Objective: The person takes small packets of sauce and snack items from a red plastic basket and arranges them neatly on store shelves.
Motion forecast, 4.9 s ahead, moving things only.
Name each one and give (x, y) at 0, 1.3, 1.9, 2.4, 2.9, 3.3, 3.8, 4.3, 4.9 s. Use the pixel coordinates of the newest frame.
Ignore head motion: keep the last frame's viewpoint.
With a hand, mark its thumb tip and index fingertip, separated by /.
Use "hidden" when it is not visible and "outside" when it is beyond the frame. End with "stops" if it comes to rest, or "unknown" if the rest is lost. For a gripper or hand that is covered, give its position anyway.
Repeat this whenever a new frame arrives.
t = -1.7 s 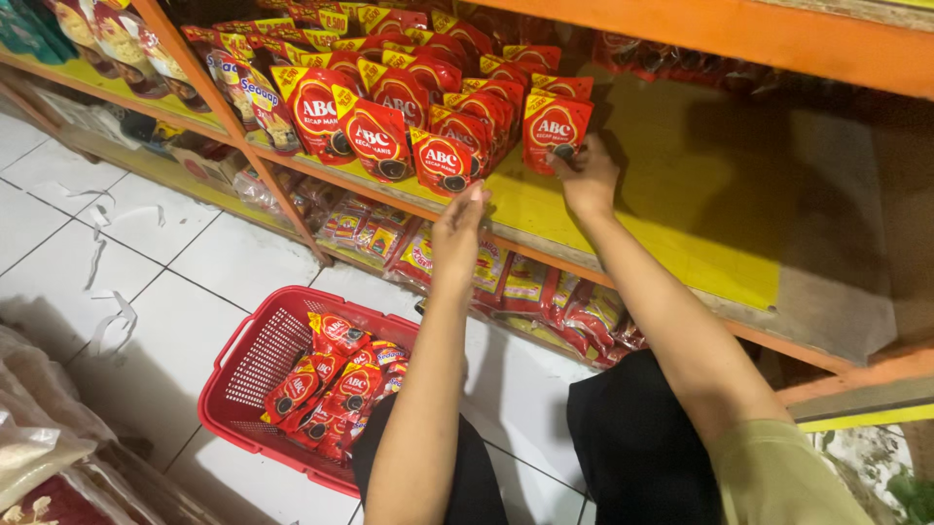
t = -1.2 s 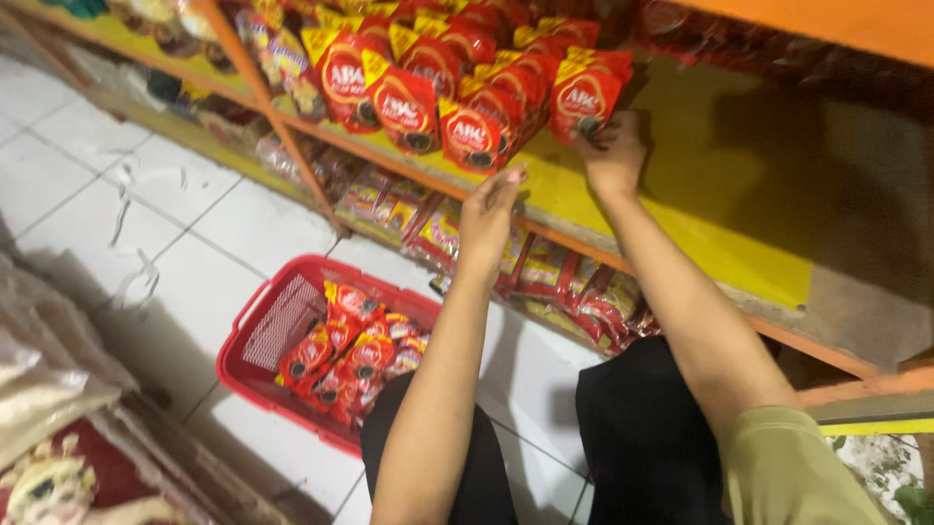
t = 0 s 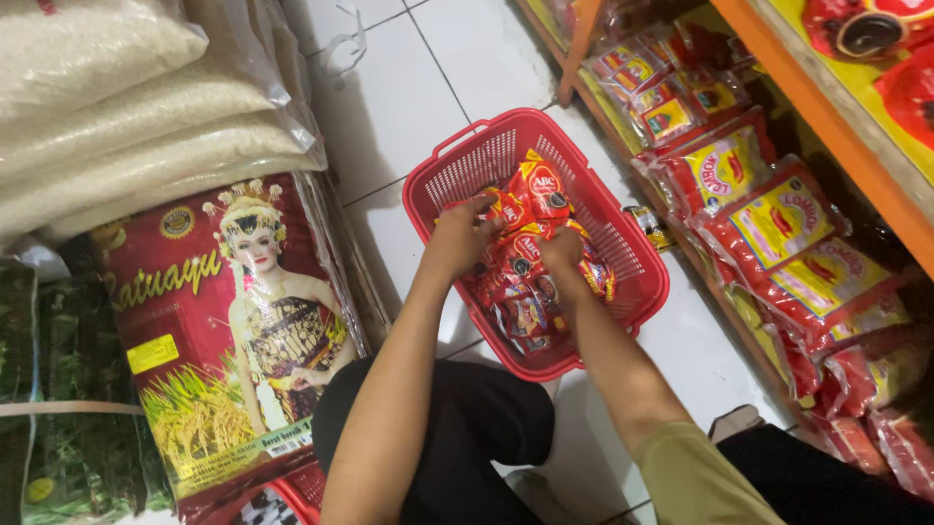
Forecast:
red ABC soy sauce pouch: hidden hidden (674, 257) outside outside outside outside outside outside
red ABC soy sauce pouch: hidden hidden (624, 204) (901, 230) outside outside outside outside outside
left hand: (494, 220)/(492, 194) (454, 151)/(444, 156) (597, 170)/(593, 181) (877, 155)/(848, 184) (909, 125)/(857, 156) (883, 130)/(834, 167) outside/(861, 195) (925, 152)/(863, 193) (915, 149)/(875, 181)
right hand: (535, 239)/(552, 236) (499, 214)/(508, 211) (696, 229)/(690, 185) outside outside outside outside outside outside

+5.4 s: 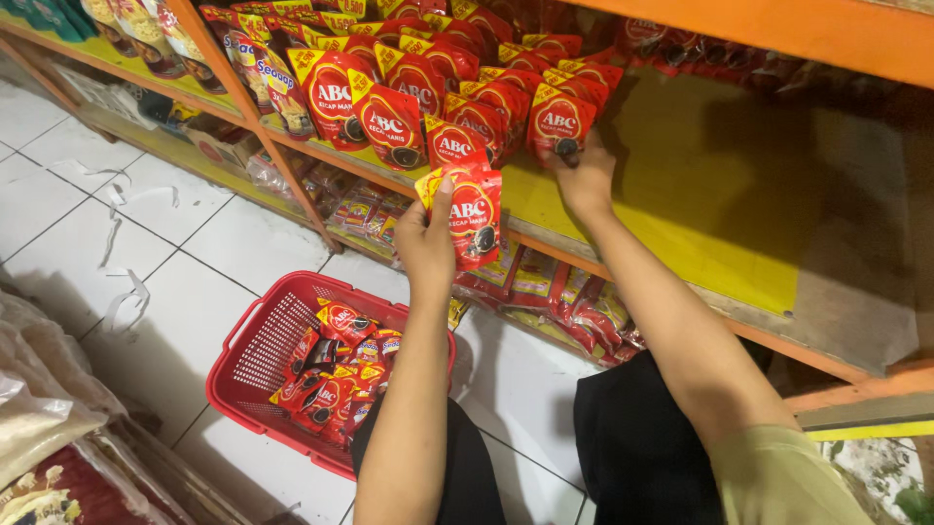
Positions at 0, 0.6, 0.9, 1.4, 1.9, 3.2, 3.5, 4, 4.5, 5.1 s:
red ABC soy sauce pouch: (468, 216) (471, 220) (463, 222) (471, 220) (543, 135) hidden hidden hidden hidden hidden
red ABC soy sauce pouch: hidden hidden hidden hidden (461, 207) (519, 147) (526, 152) (538, 154) (528, 153) (528, 153)
left hand: (445, 185)/(456, 196) (452, 188)/(461, 207) (442, 190)/(452, 211) (449, 187)/(463, 202) (439, 187)/(453, 205) (465, 185)/(451, 170) (608, 344)/(621, 311) (574, 374)/(594, 337) (554, 387)/(583, 346) (323, 339)/(330, 338)
right hand: (546, 155)/(570, 139) (543, 148)/(569, 134) (556, 151)/(571, 141) (508, 193)/(517, 199) (563, 117)/(562, 126) (533, 148)/(535, 152) (540, 164)/(550, 171) (551, 162)/(560, 169) (547, 153)/(605, 125) (407, 344)/(400, 323)

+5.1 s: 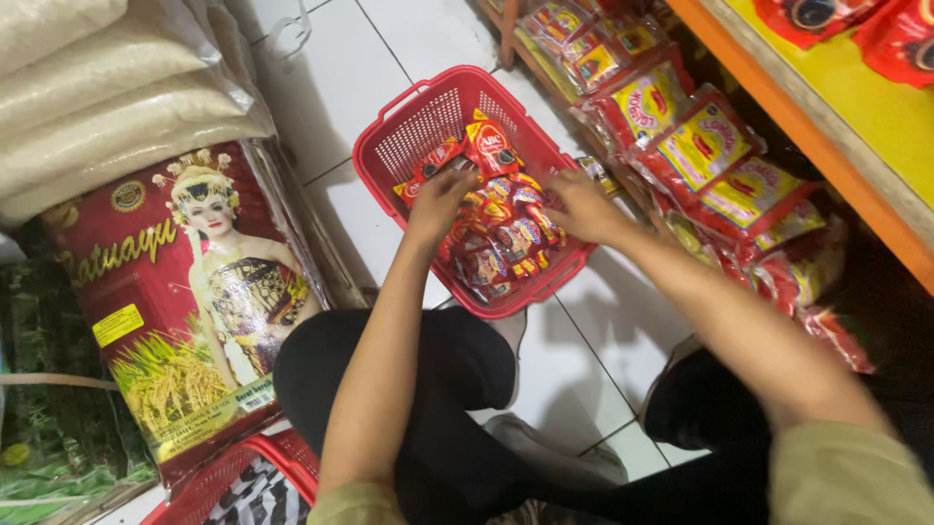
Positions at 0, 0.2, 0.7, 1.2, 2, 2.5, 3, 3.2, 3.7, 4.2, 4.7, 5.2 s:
red ABC soy sauce pouch: hidden hidden hidden hidden (721, 144) (858, 85) (812, 43) (854, 8) (847, 49) (867, 20) (865, 25) (906, 33)
red ABC soy sauce pouch: hidden hidden hidden hidden hidden hidden hidden (844, 86) (823, 89) (849, 104) (824, 109) (826, 111)
red ABC soy sauce pouch: hidden hidden hidden hidden (657, 223) (763, 188) (748, 164) (726, 171) (710, 166) (723, 177) (705, 176) (714, 177)
left hand: (470, 177)/(474, 177) (454, 171)/(457, 169) (437, 143)/(439, 133) (448, 135)/(452, 124) (655, 207)/(645, 155) (764, 135)/(745, 109) (736, 117)/(720, 104) (721, 124)/(706, 102) (705, 119)/(694, 101) (719, 130)/(706, 111) (703, 133)/(690, 111) (705, 129)/(697, 114)
right hand: (545, 215)/(545, 189) (497, 212)/(506, 188) (485, 205)/(493, 185) (479, 212)/(486, 192) (681, 177)/(672, 142) (873, 88)/(861, 58) (869, 50)/(807, 68) outside/(869, 32) (813, 78)/(873, 46) (820, 55)/(869, 38) (911, 11)/(905, 42) (820, 69)/(787, 89)

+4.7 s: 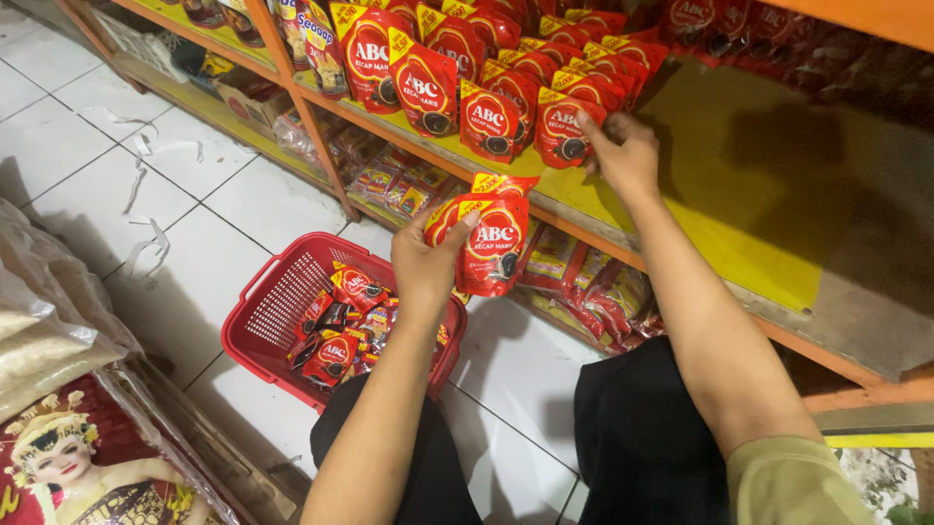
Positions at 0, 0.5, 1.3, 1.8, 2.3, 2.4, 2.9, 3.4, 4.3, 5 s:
red ABC soy sauce pouch: (505, 188) (515, 188) (561, 144) (564, 145) (585, 119) (588, 116) (580, 129) (568, 144) (568, 144) hidden
red ABC soy sauce pouch: (492, 244) (501, 243) (489, 235) (507, 243) (517, 246) (517, 244) (509, 244) (514, 233) (508, 211) (547, 130)
left hand: (474, 216)/(466, 204) (476, 213)/(473, 204) (471, 212)/(465, 200) (496, 225)/(498, 205) (502, 228)/(505, 208) (500, 227)/(505, 210) (495, 220)/(498, 207) (487, 208)/(487, 197) (498, 181)/(503, 179) (532, 179)/(533, 137)
right hand: (581, 119)/(593, 134) (529, 162)/(523, 177) (564, 157)/(586, 119) (580, 164)/(553, 119) (565, 168)/(541, 140) (569, 163)/(546, 134) (560, 173)/(543, 150) (539, 209)/(538, 219) (522, 218)/(524, 204) (542, 165)/(555, 162)

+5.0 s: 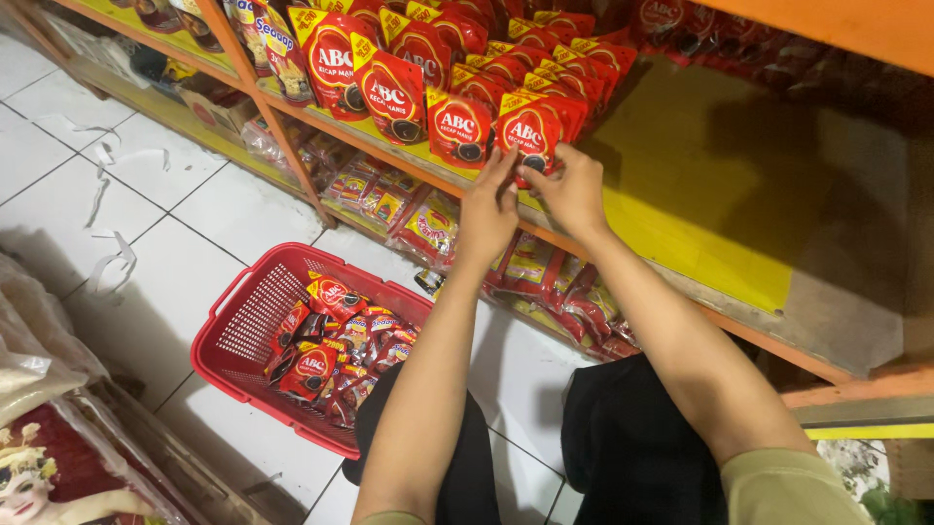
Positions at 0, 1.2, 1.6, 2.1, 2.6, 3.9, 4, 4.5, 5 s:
red ABC soy sauce pouch: (527, 137) (521, 160) (521, 160) hidden hidden hidden hidden hidden hidden
left hand: (512, 186)/(513, 144) (460, 196)/(462, 157) (369, 304)/(374, 282) (308, 304)/(300, 288) (282, 304)/(278, 290) (342, 337)/(333, 328) (337, 335)/(331, 325) (327, 340)/(331, 334) (329, 338)/(334, 334)
right hand: (522, 171)/(535, 168) (552, 132)/(584, 144) (402, 297)/(410, 288) (352, 327)/(352, 308) (347, 311)/(350, 308) (358, 265)/(344, 239) (358, 267)/(345, 241) (356, 265)/(348, 241) (352, 277)/(346, 251)

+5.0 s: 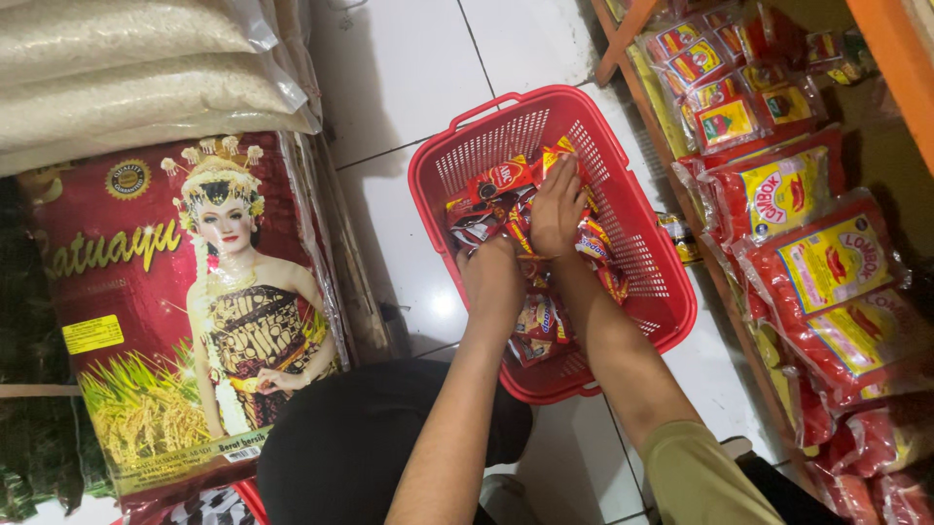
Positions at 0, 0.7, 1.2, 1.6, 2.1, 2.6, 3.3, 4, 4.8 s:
bunch of red ABC soy sauce pouches: (555, 165) (544, 174) (512, 193) (513, 193) (513, 193) (515, 196) (568, 195) (902, 399) outside
left hand: (510, 263)/(517, 262) (506, 267)/(511, 263) (502, 266)/(512, 263) (503, 271)/(509, 264) (507, 270)/(518, 256) (503, 266)/(513, 261) (524, 267)/(529, 269) outside outside
right hand: (553, 187)/(569, 155) (557, 179)/(561, 169) (519, 193)/(523, 184) (523, 194)/(531, 180) (516, 201)/(540, 174) (522, 199)/(536, 179) (589, 203)/(593, 186) outside outside

